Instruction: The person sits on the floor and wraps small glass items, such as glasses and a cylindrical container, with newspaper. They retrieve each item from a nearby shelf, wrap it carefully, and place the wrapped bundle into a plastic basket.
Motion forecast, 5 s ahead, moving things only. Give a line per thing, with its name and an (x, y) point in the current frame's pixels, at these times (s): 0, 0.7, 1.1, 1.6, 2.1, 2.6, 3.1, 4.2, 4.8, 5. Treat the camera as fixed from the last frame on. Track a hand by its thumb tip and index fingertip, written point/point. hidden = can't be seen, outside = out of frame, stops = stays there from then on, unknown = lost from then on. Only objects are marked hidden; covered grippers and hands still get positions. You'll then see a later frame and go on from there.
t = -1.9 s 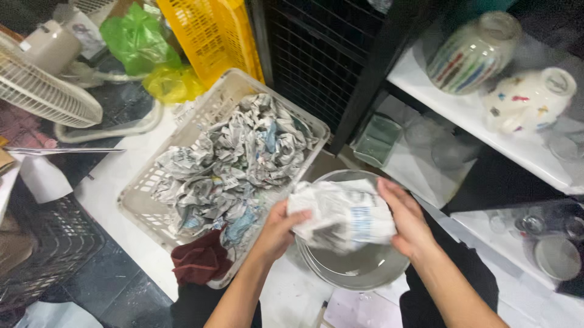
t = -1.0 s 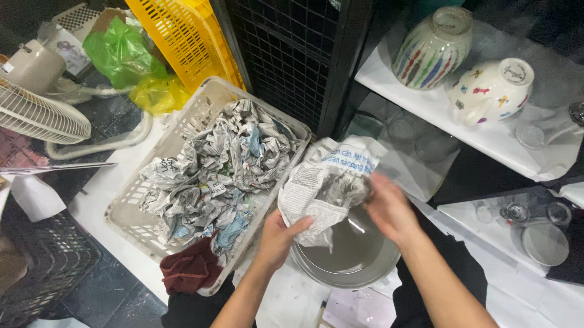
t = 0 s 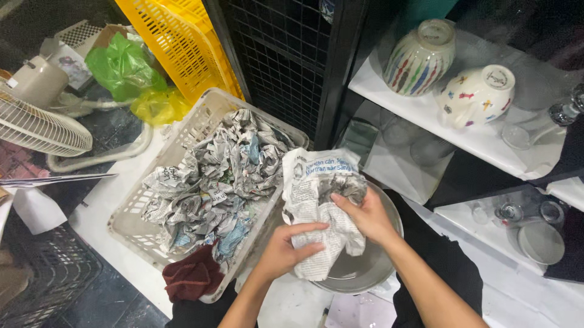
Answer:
newspaper sheet with blue headline: (324, 208) (334, 207) (379, 201) (427, 213) (370, 189) (306, 209) (301, 208) (300, 192) (282, 190) (282, 187)
small clear stemmed glass: (554, 119) (554, 119) (554, 119) (554, 119) (481, 178) (329, 218) (315, 217) hidden hidden hidden
left hand: (323, 249)/(328, 225) (335, 249)/(323, 199) (400, 253)/(390, 196) (438, 259)/(430, 186) (389, 239)/(378, 171) (298, 223)/(271, 186) (299, 227)/(306, 219) (297, 225)/(302, 210) (291, 220)/(287, 202) (291, 219)/(287, 203)
right hand: (334, 197)/(334, 184) (367, 216)/(362, 206) (495, 199)/(539, 168) (517, 124)/(545, 98) (466, 186)/(479, 184) (319, 226)/(327, 214) (306, 225)/(310, 207) (304, 236)/(303, 223) (318, 216)/(327, 189) (315, 220)/(309, 209)

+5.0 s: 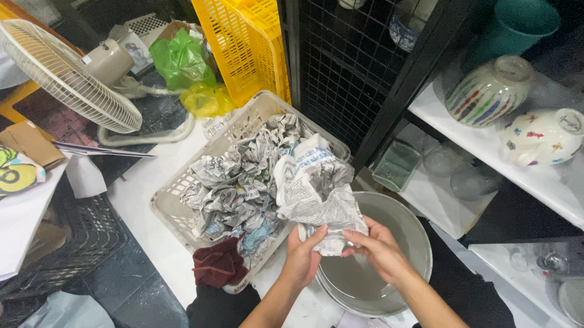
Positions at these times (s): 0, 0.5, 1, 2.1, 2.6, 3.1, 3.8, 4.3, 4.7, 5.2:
newspaper sheet with blue headline: (318, 194) (321, 196) (306, 193) (318, 197) (334, 186) (340, 187) (330, 187) (327, 197) (327, 203) (341, 210)
left hand: (323, 227)/(320, 211) (322, 230)/(323, 216) (311, 224)/(315, 215) (322, 229)/(332, 225) (318, 225)/(321, 228) (332, 236)/(328, 224) (318, 223)/(316, 219) (327, 232)/(329, 217) (328, 232)/(332, 225) (325, 221)/(327, 218)
right hand: (346, 232)/(340, 220) (347, 236)/(348, 215) (358, 233)/(354, 213) (350, 237)/(347, 231) (357, 224)/(356, 221) (370, 216)/(367, 222) (363, 223)/(360, 228) (360, 224)/(361, 233) (360, 226)/(373, 224) (359, 227)/(357, 224)

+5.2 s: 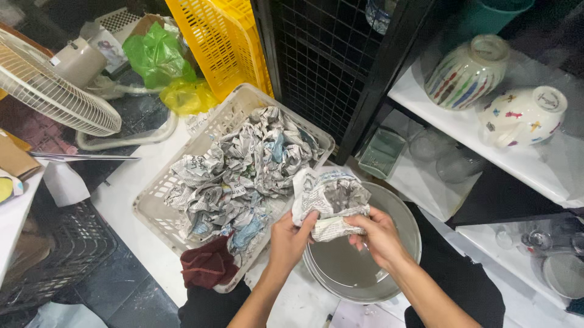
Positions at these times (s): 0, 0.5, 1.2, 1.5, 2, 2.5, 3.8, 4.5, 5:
left hand: (315, 215)/(317, 211) (319, 228)/(313, 218) (317, 227)/(327, 219) (306, 222)/(310, 221) (307, 221)/(314, 217) (321, 221)/(327, 218) (332, 231)/(333, 224) stops
right hand: (349, 219)/(347, 216) (347, 217)/(345, 221) (342, 222)/(340, 226) (338, 246)/(330, 215) (335, 237)/(335, 227) (343, 221)/(338, 220) (338, 224)/(336, 217) (340, 224)/(339, 218) (340, 218)/(338, 221)

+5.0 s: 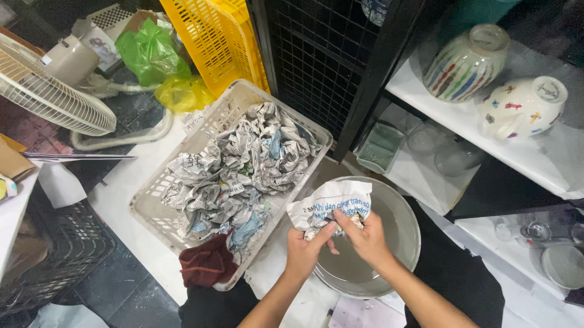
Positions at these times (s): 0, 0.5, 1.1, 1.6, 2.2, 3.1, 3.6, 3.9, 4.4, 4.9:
newspaper sheet with blue headline: (330, 208) (328, 209) (329, 213) (328, 217) (331, 218) (328, 226) (331, 226) (333, 227) (346, 232) (342, 225)
left hand: (331, 226)/(332, 221) (338, 236)/(334, 224) (339, 233)/(330, 216) (322, 222)/(312, 217) (338, 238)/(324, 218) (324, 226)/(319, 224) (337, 239)/(333, 220) (333, 234)/(333, 226) (338, 233)/(340, 227) (343, 247)/(337, 235)
right hand: (339, 215)/(337, 218) (340, 216)/(338, 219) (338, 214)/(335, 214) (335, 220)/(334, 213) (344, 205)/(340, 204) (331, 238)/(336, 220) (338, 219)/(342, 215) (335, 221)/(338, 216) (342, 208)/(359, 224) (331, 215)/(336, 211)

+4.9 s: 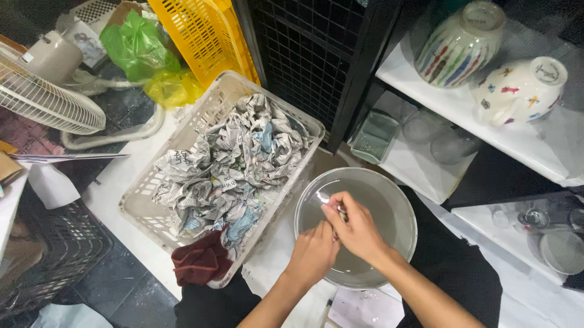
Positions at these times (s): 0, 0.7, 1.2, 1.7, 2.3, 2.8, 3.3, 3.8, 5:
newspaper sheet with blue headline: (339, 219) (315, 231) (322, 238) (335, 252) (308, 236) (311, 235) (312, 231) (305, 232) (242, 206)
left hand: (340, 240)/(334, 228) (334, 233)/(328, 226) (333, 242)/(331, 232) (343, 251)/(338, 242) (324, 217)/(316, 227) (329, 233)/(318, 232) (329, 237)/(321, 232) (321, 237)/(314, 230) (243, 220)/(242, 203)
right hand: (326, 209)/(331, 204) (321, 248)/(316, 229) (328, 244)/(323, 236) (337, 246)/(346, 242) (315, 264)/(310, 241) (314, 252)/(312, 241) (312, 248)/(310, 238) (305, 252)/(304, 240) (256, 204)/(252, 196)

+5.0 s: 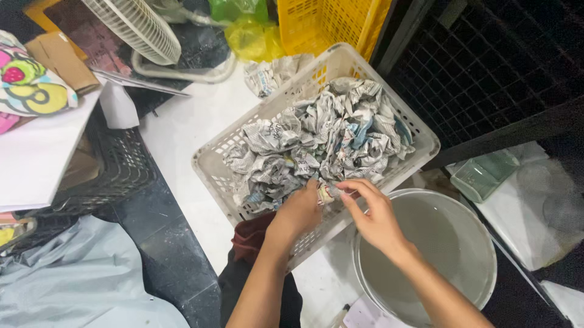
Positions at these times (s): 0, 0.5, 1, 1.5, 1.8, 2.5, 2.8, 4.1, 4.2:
newspaper sheet with blue headline: (326, 193) (318, 197) (319, 195) (321, 207) (321, 207) hidden hidden hidden hidden
newspaper sheet with red headline and pale blue patch: (351, 135) (351, 135) (351, 135) (345, 140) (358, 136) (366, 154) (394, 210) (397, 276) (405, 286)
left hand: (313, 204)/(313, 185) (305, 211)/(305, 205) (312, 206)/(307, 202) (325, 178)/(315, 156) (325, 159)/(313, 156) (337, 165)/(337, 157) (369, 189)/(376, 186) (414, 288)/(432, 257) (421, 295)/(440, 270)
right hand: (345, 197)/(341, 186) (336, 207)/(333, 198) (330, 207)/(332, 204) (333, 169)/(337, 154) (366, 172)/(375, 158) (447, 185)/(440, 179) (483, 255)/(480, 218) (437, 314)/(429, 272) (432, 319)/(435, 257)

